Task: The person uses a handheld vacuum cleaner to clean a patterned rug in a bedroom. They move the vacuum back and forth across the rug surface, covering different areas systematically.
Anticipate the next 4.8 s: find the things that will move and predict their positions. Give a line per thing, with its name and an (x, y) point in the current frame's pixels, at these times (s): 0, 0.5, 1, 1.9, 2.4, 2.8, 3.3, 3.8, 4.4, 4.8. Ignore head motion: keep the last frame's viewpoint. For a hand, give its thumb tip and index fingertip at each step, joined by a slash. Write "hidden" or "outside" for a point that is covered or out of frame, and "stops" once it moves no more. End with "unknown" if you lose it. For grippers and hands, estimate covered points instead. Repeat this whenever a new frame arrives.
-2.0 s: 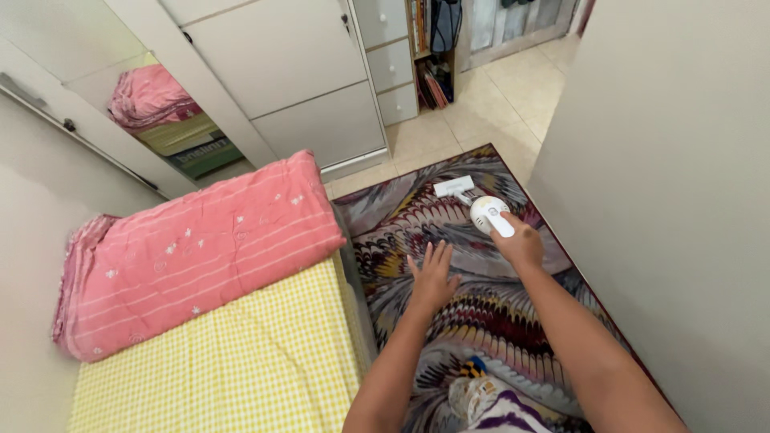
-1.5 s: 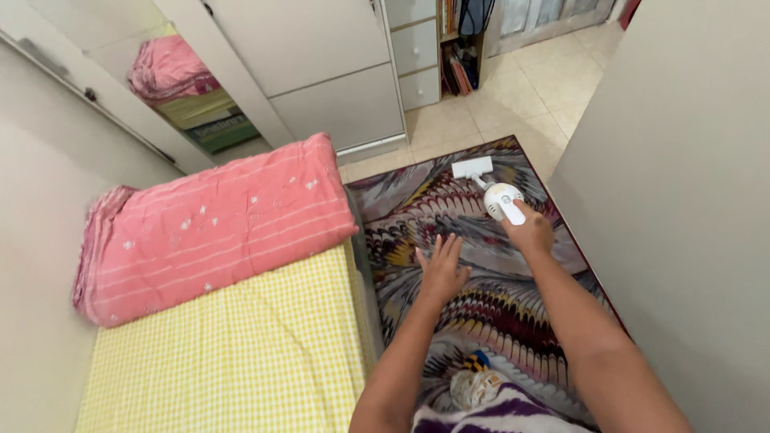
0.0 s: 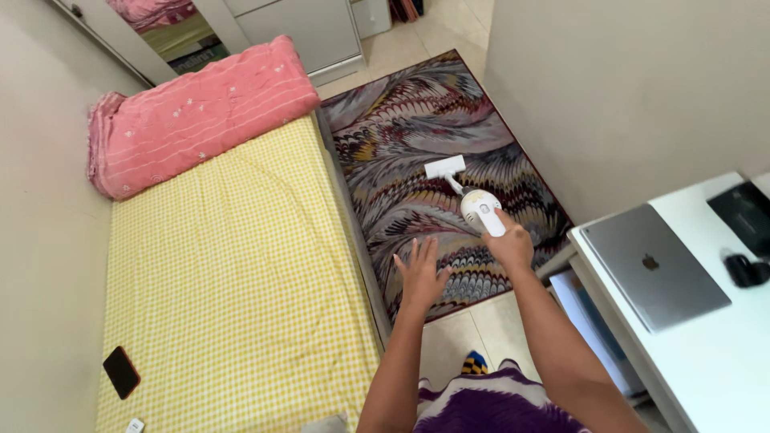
white handheld vacuum cleaner: (478, 204) (491, 256) (489, 258) (471, 236) (474, 254) (464, 217) (448, 227) (433, 255) (420, 224) (414, 225)
left hand: (448, 270)/(433, 239) (455, 326)/(438, 293) (456, 324)/(439, 291) (443, 308)/(428, 277) (447, 320)/(429, 286) (437, 289)/(420, 259) (429, 303)/(409, 273) (419, 325)/(396, 294) (407, 300)/(388, 273) (400, 297)/(379, 272)
right hand: (486, 233)/(497, 208) (498, 288)/(516, 263) (497, 289)/(514, 266) (480, 270)/(488, 255) (484, 288)/(495, 273) (473, 249)/(484, 235) (453, 259)/(468, 244) (443, 290)/(451, 272) (432, 257)/(438, 241) (424, 257)/(429, 245)

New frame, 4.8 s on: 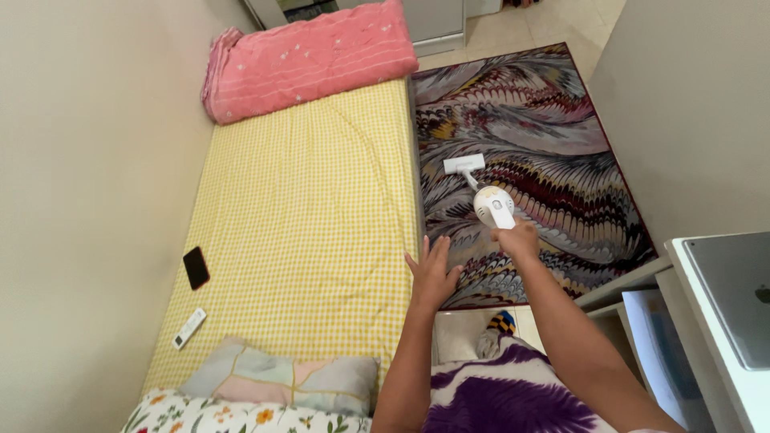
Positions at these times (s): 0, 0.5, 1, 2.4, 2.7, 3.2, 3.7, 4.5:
white handheld vacuum cleaner: (491, 202) (492, 217) (475, 168) (478, 143) (474, 119) (475, 135) (477, 147) (468, 99)
left hand: (460, 268)/(445, 239) (454, 284)/(438, 254) (450, 233)/(436, 207) (451, 205)/(437, 179) (448, 168)/(433, 144) (455, 193)/(441, 167) (455, 206)/(441, 178) (454, 149)/(439, 128)
right hand: (494, 236)/(500, 226) (498, 253)/(506, 235) (477, 200)/(489, 191) (481, 164)/(495, 147) (475, 139)/(487, 122) (479, 159)/(489, 137) (482, 172)/(493, 150) (473, 120)/(483, 102)

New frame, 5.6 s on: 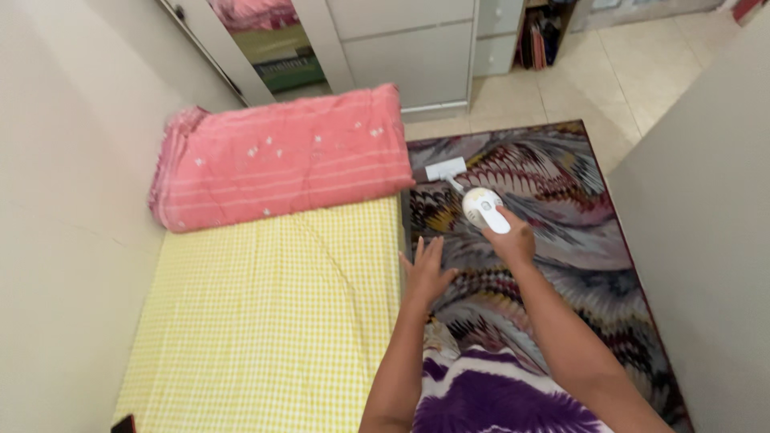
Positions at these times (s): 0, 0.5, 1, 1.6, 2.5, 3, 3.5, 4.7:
white handheld vacuum cleaner: (480, 203) (481, 201) (479, 178) (492, 215) (496, 189) (597, 239) (612, 233) (633, 226)
left hand: (455, 272)/(440, 239) (448, 269)/(430, 236) (448, 238)/(433, 205) (469, 285)/(454, 249) (473, 242)/(466, 207) (552, 291)/(551, 252) (561, 278)/(564, 241) (561, 276)/(568, 238)
right hand: (486, 229)/(499, 208) (487, 228)/(500, 206) (482, 200)/(498, 182) (502, 244)/(515, 219) (510, 217)/(522, 200) (612, 277)/(634, 263) (616, 266)/(642, 256) (629, 259)/(665, 250)

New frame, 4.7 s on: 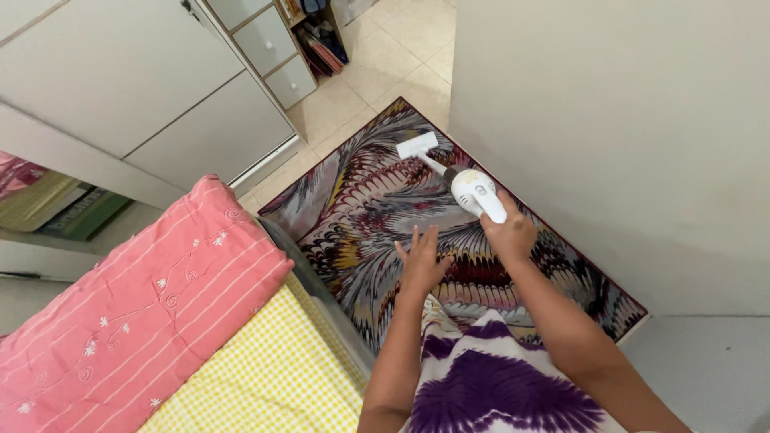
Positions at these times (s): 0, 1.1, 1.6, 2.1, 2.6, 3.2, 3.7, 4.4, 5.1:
white handheld vacuum cleaner: (470, 188) (444, 158) (478, 209) (484, 231) (499, 279) (550, 346) outside (588, 356) (616, 412)
left hand: (449, 261)/(434, 227) (434, 228)/(422, 194) (469, 297)/(450, 264) (483, 320)/(463, 282) (491, 375)/(467, 332) outside/(520, 398) outside outside/(557, 413) outside
right hand: (484, 215)/(502, 192) (458, 194)/(460, 165) (493, 249)/(495, 215) (501, 270)/(501, 237) (512, 321)/(515, 285) (568, 390)/(569, 352) outside (605, 402)/(605, 362) outside/(635, 418)

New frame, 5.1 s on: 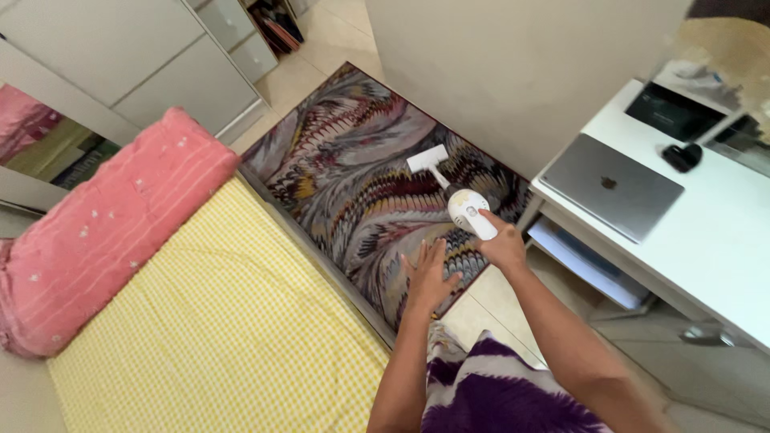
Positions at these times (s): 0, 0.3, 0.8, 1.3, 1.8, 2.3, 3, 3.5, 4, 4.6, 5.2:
white handheld vacuum cleaner: (466, 206) (468, 203) (463, 181) (474, 207) (475, 212) (464, 187) (456, 227) (422, 265) (385, 236) (338, 198) (320, 174)
left hand: (460, 275)/(442, 241) (462, 274)/(443, 238) (450, 252)/(433, 218) (470, 283)/(452, 246) (472, 291)/(453, 254) (452, 258)/(435, 226) (471, 305)/(439, 278) (456, 332)/(417, 310) (418, 301)/(382, 286) (360, 264)/(325, 248) (337, 227)/(305, 213)
right hand: (474, 243)/(481, 210) (482, 238)/(484, 205) (471, 212)/(476, 183) (488, 243)/(490, 211) (484, 246)/(494, 213) (475, 224)/(481, 220) (479, 264)/(477, 255) (456, 300)/(453, 287) (415, 266)/(413, 249) (364, 224)/(367, 213) (348, 197)/(352, 190)

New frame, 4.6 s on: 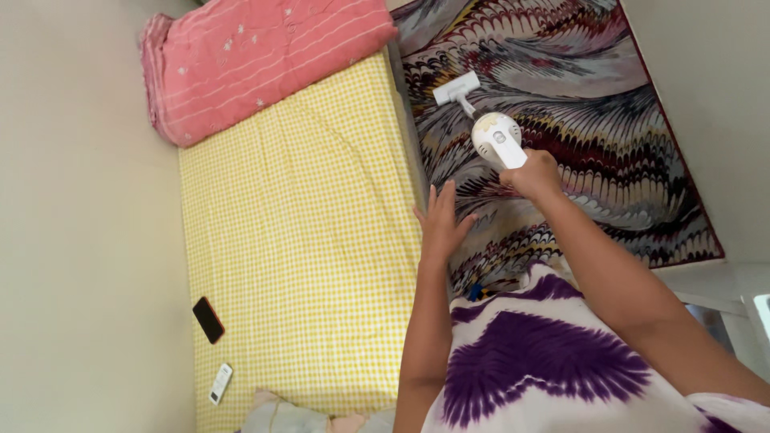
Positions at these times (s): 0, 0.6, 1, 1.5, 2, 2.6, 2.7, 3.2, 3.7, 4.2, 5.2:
white handheld vacuum cleaner: (493, 132) (486, 85) (488, 94) (499, 97) (485, 80) (486, 97) (486, 99) (479, 86) (468, 82) (483, 92) (463, 78)
left hand: (476, 218)/(451, 181) (472, 162)/(448, 129) (469, 179)/(445, 144) (471, 180)/(448, 144) (470, 158)/(446, 127) (470, 178)/(446, 142) (471, 179)/(447, 143) (465, 169)/(440, 136) (463, 158)/(437, 127) (469, 177)/(446, 141) (465, 151)/(438, 120)
right hand: (505, 178)/(514, 165) (501, 130)/(508, 123) (502, 141)/(505, 131) (511, 138)/(515, 131) (502, 117)/(503, 115) (504, 135)/(504, 129) (502, 138)/(506, 132) (495, 120)/(498, 117) (484, 117)/(488, 112) (499, 131)/(500, 125) (480, 114)/(485, 108)

